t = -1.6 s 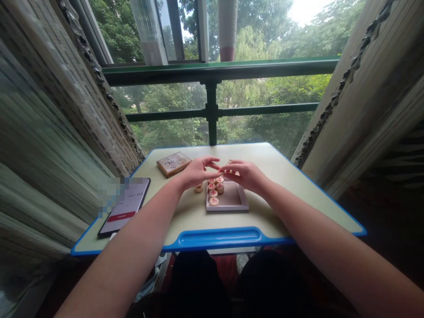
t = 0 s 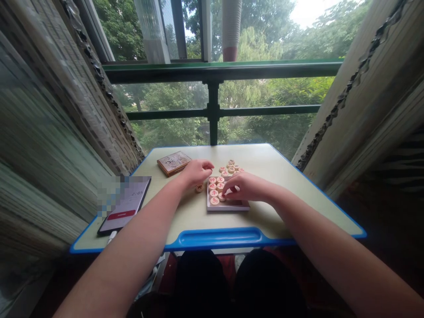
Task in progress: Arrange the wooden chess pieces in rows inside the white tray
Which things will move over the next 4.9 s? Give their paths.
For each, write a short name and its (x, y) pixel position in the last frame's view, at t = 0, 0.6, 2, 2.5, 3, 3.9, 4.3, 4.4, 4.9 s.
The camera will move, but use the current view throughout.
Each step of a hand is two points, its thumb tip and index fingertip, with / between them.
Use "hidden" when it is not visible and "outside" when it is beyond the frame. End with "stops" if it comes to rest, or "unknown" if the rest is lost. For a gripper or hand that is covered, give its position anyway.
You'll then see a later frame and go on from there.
left hand: (210, 171)/(214, 170) (210, 173)/(214, 172) (203, 172)/(211, 172) (205, 171)/(212, 172) (196, 173)/(206, 167) (205, 170)/(211, 168) (209, 172)/(211, 170) (208, 172)/(211, 172) (208, 171)/(210, 167)
right hand: (228, 196)/(224, 197) (226, 198)/(228, 198) (243, 163)/(237, 164) (241, 164)/(237, 165) (225, 175)/(223, 175) (224, 183)/(221, 178) (225, 178)/(225, 176) stops

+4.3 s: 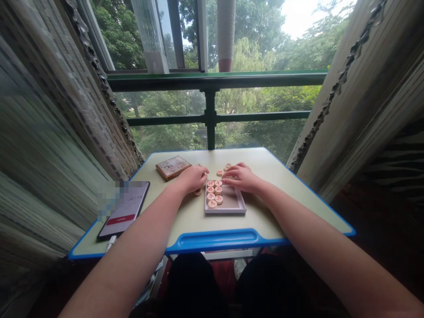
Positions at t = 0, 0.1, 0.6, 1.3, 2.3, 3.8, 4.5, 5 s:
round wooden chess piece: hidden hidden hidden hidden hidden (208, 163) (221, 169) (224, 170)
left hand: (206, 175)/(209, 174) (206, 175)/(209, 175) (205, 174)/(208, 170) (209, 178)/(209, 180) (212, 172)/(215, 174) (212, 164)/(210, 159) (225, 172)/(221, 168) (223, 169)/(221, 169)
right hand: (221, 181)/(222, 179) (222, 181)/(222, 179) (221, 181)/(221, 182) (228, 173)/(223, 168) (226, 175)/(224, 176) (230, 173)/(225, 175) (221, 174)/(223, 170) (224, 174)/(223, 168)

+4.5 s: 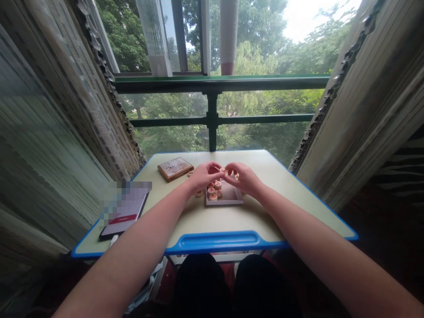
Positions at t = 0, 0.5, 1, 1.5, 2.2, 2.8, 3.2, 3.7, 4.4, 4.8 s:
round wooden chess piece: (223, 171) (225, 172) (227, 173) (221, 190) (221, 190) (228, 190) (226, 190) (219, 191) stops
left hand: (227, 175)/(222, 170) (224, 172)/(223, 171) (221, 167)/(220, 169) (216, 169)/(214, 173) stops
right hand: (223, 176)/(225, 172) (226, 176)/(225, 170) (227, 178)/(226, 174) (223, 193)/(221, 189) (222, 191)/(221, 190) (230, 192)/(225, 188) (227, 191)/(229, 190) (221, 194)/(217, 190) stops

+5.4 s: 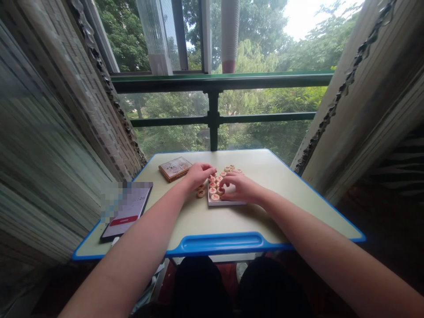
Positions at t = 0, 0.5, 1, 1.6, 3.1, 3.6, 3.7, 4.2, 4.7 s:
left hand: (218, 169)/(216, 173) (218, 168)/(216, 173) (219, 168)/(217, 174) (215, 172)/(216, 173) (209, 163)/(209, 165) (206, 162)/(207, 164) (206, 162)/(208, 165) (197, 155)/(199, 156) (197, 157)/(199, 158)
right hand: (222, 196)/(221, 190) (222, 197)/(222, 190) (219, 198)/(219, 189) (229, 170)/(229, 172) (231, 167)/(227, 169) (230, 170)/(226, 173) (231, 170)/(226, 173) (230, 171)/(227, 176) (229, 171)/(229, 179)

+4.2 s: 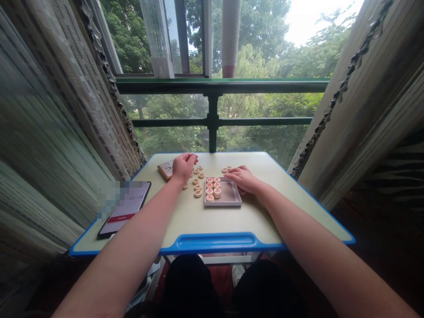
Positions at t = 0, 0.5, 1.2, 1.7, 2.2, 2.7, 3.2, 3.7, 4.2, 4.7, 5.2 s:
round wooden chess piece: hidden hidden (232, 180) (228, 192) (227, 193) (226, 195) (225, 197) (224, 197) (224, 198) (222, 199) (220, 200)
left hand: (195, 156)/(198, 158) (195, 158)/(197, 160) (196, 159)/(198, 161) (198, 160)/(199, 162) (206, 169)/(207, 171) (207, 173)/(210, 173) stops
right hand: (226, 173)/(224, 178) (225, 173)/(226, 181) (230, 181)/(223, 180) (226, 195)/(227, 191) (228, 194)/(227, 193) (226, 196)/(227, 193) (231, 194)/(227, 194) (231, 195)/(227, 194) (226, 197)/(226, 197) (226, 198)/(225, 198) (224, 200)/(222, 199)

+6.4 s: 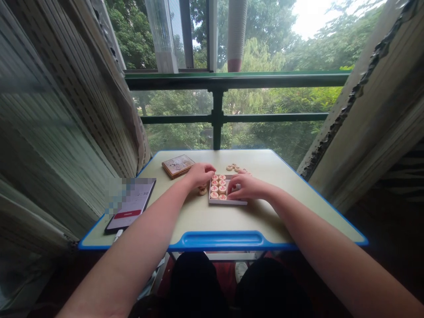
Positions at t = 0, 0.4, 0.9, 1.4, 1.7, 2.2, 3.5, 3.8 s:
right hand: (228, 198)/(229, 196) (231, 191)/(230, 192) (238, 179)/(235, 181) (240, 180)/(235, 181) (242, 173)/(236, 173) (252, 172)/(250, 172) (241, 169)/(238, 166) (239, 168)/(239, 167)

